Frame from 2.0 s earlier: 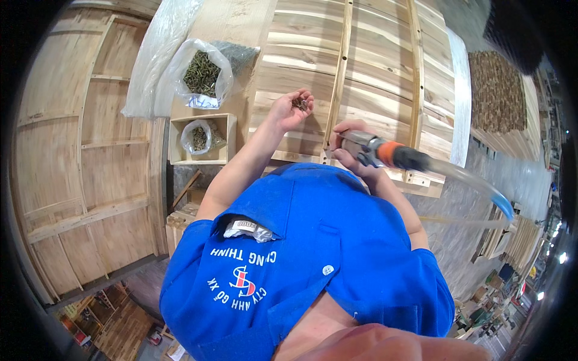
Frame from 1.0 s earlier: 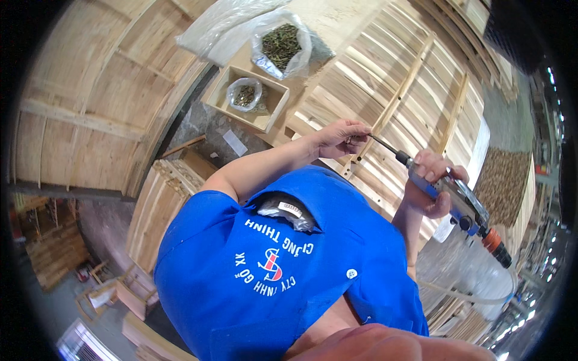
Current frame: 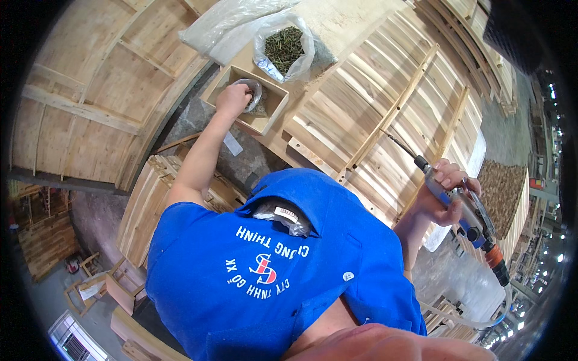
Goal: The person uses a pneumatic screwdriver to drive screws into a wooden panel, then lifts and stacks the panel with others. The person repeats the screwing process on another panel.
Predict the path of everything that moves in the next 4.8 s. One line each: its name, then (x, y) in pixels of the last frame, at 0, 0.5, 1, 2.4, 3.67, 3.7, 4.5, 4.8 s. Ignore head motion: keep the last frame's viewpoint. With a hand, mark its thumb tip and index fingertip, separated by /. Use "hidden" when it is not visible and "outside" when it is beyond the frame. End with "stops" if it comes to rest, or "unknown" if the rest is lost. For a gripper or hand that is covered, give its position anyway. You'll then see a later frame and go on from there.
silver pneumatic screwdriver with orange collar: (464, 209) (463, 203) (465, 193) (455, 117) (479, 172) (480, 177) (477, 209) (475, 212)
handful of brass-coloured screws: hidden hidden hidden hidden (373, 115) (373, 115) (358, 125) (354, 126)
left hand: (250, 95)/(248, 92) (243, 91)/(244, 88) (257, 86)/(257, 86) (395, 118)/(401, 112) (379, 105)/(384, 106) (379, 105)/(384, 106) (375, 117)/(380, 111) (373, 119)/(378, 114)
right hand: (457, 207)/(473, 180) (451, 198)/(468, 171) (451, 188)/(465, 163) (434, 100)/(442, 94) (460, 155)/(470, 135) (462, 160)/(472, 139) (462, 199)/(476, 167) (460, 204)/(475, 172)

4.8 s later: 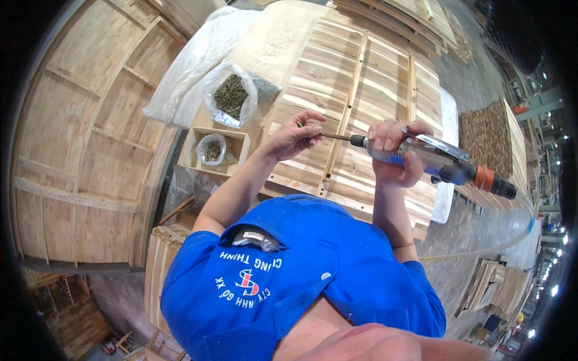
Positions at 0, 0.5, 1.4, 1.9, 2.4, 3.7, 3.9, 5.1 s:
silver pneumatic screwdriver with orange collar: (432, 159) (434, 163) (433, 138) (444, 130) (433, 110) (381, 32) (380, 31) (400, 56)
handful of brass-coloured screws: (305, 140) hidden hidden hidden hidden (346, 75) (339, 80) (319, 86)
left hand: (318, 126)/(322, 120) (244, 130)/(245, 122) (209, 146)/(207, 142) (325, 103)/(326, 100) (342, 101)/(344, 100) (349, 66)/(351, 67) (342, 72)/(345, 72) (323, 73)/(325, 76)
right hand: (412, 160)/(413, 124) (411, 161)/(418, 125) (402, 132)/(407, 106) (422, 124)/(429, 100) (409, 101)/(414, 87) (368, 33)/(368, 34) (368, 33)/(367, 34) (378, 46)/(383, 39)

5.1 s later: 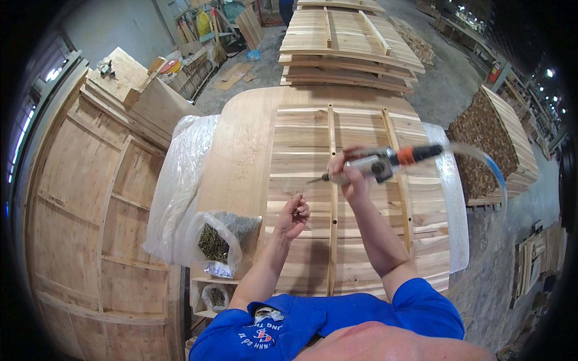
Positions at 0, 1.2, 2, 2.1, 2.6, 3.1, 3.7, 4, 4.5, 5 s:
silver pneumatic screwdriver with orange collar: (374, 166) outside outside outside outside (429, 360) (421, 282) (388, 186) (347, 65) (333, 80)
left hand: (297, 196)/(299, 198) (224, 283)/(218, 281) (221, 289)/(218, 291) (220, 289)/(217, 290) (216, 285)/(215, 284) (302, 247)/(304, 238) (316, 225)/(318, 217) (329, 194)/(328, 180) (333, 115)/(336, 102) (333, 113)/(334, 105)
right hand: (344, 166)/(348, 147) outside/(432, 345) outside/(434, 338) outside/(439, 335) outside/(432, 342) outside/(412, 334) (386, 283)/(396, 251) (355, 186)/(363, 162) (333, 68)/(334, 66) (326, 73)/(327, 70)

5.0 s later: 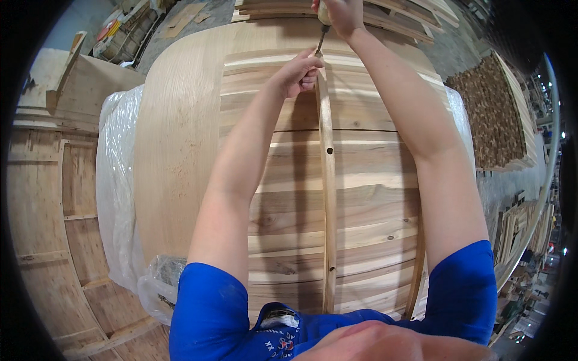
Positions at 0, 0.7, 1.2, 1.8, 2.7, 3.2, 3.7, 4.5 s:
silver pneumatic screwdriver with orange collar: (327, 9) (321, 13) (456, 109) hidden hidden hidden hidden hidden
handful of brass-coloured screws: hidden (286, 97) (279, 174) (290, 358) hidden hidden hidden hidden
left hand: (322, 66)/(321, 50) (279, 83)/(290, 82) (280, 151)/(290, 146) (296, 350)/(300, 348) (233, 353)/(233, 343) (205, 331)/(200, 327) (187, 335)/(185, 330) (435, 319)/(439, 310)
right hand: outside (304, 1)/outside (418, 100)/(413, 59) unknown

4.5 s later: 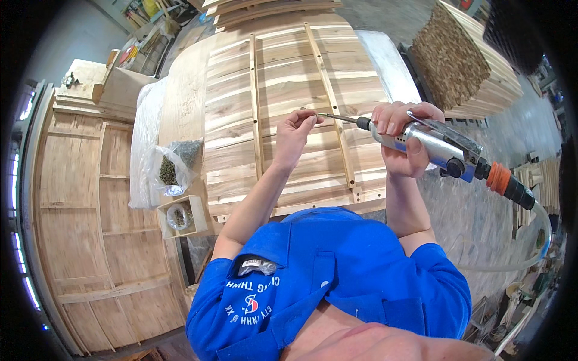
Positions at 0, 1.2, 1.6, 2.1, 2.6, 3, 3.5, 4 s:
silver pneumatic screwdriver with orange collar: (438, 147) (356, 76) (348, 56) (346, 67) (345, 68) (351, 68) (376, 112) (298, 175)
handful of brass-coloured screws: hidden hidden hidden (318, 148) (318, 153) (310, 151) (298, 146) (254, 179)
left hand: (313, 117)/(316, 111) (336, 119)/(337, 108) (325, 126)/(327, 123) (321, 135)/(327, 136) (322, 142)/(325, 141) (313, 136)/(316, 137) (294, 127)/(298, 128) (244, 153)/(249, 158)
right hand: (414, 142)/(415, 104) (337, 78)/(338, 72) (332, 68)/(334, 64) (331, 77)/(333, 71) (330, 79)/(332, 74) (336, 75)/(338, 69) (355, 118)/(346, 88) (267, 182)/(263, 138)

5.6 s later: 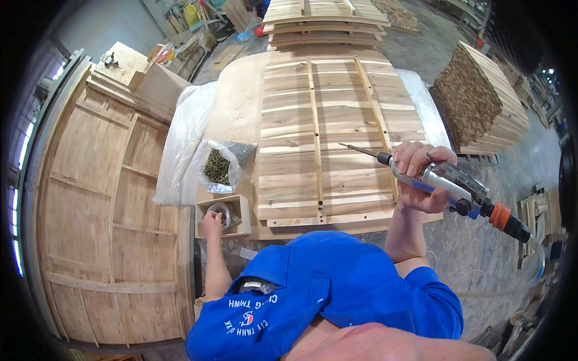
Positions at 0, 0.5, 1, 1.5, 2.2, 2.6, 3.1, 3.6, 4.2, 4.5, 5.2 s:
silver pneumatic screwdriver with orange collar: (450, 185) (482, 171) (484, 157) (468, 134) (429, 94) (424, 93) (422, 89) (420, 87) (416, 82) (403, 66) (377, 55)
left hand: (219, 211)/(218, 213) (247, 181)/(247, 181) (376, 137)/(377, 133) (379, 128)/(380, 125) (372, 114)/(371, 111) (369, 112)/(370, 111) (371, 106)/(373, 105) (372, 106)/(372, 104) (375, 100)/(376, 94) (375, 94)/(375, 85) (353, 104)/(356, 104)
right hand: (443, 202)/(434, 153) (477, 183)/(469, 144) (478, 167)/(469, 133) (462, 140)/(451, 118) (424, 94)/(415, 84) (420, 94)/(412, 83) (416, 89)/(410, 79) (414, 87)/(409, 78) (406, 79)/(403, 71) (390, 62)/(389, 58) (369, 60)/(369, 60)

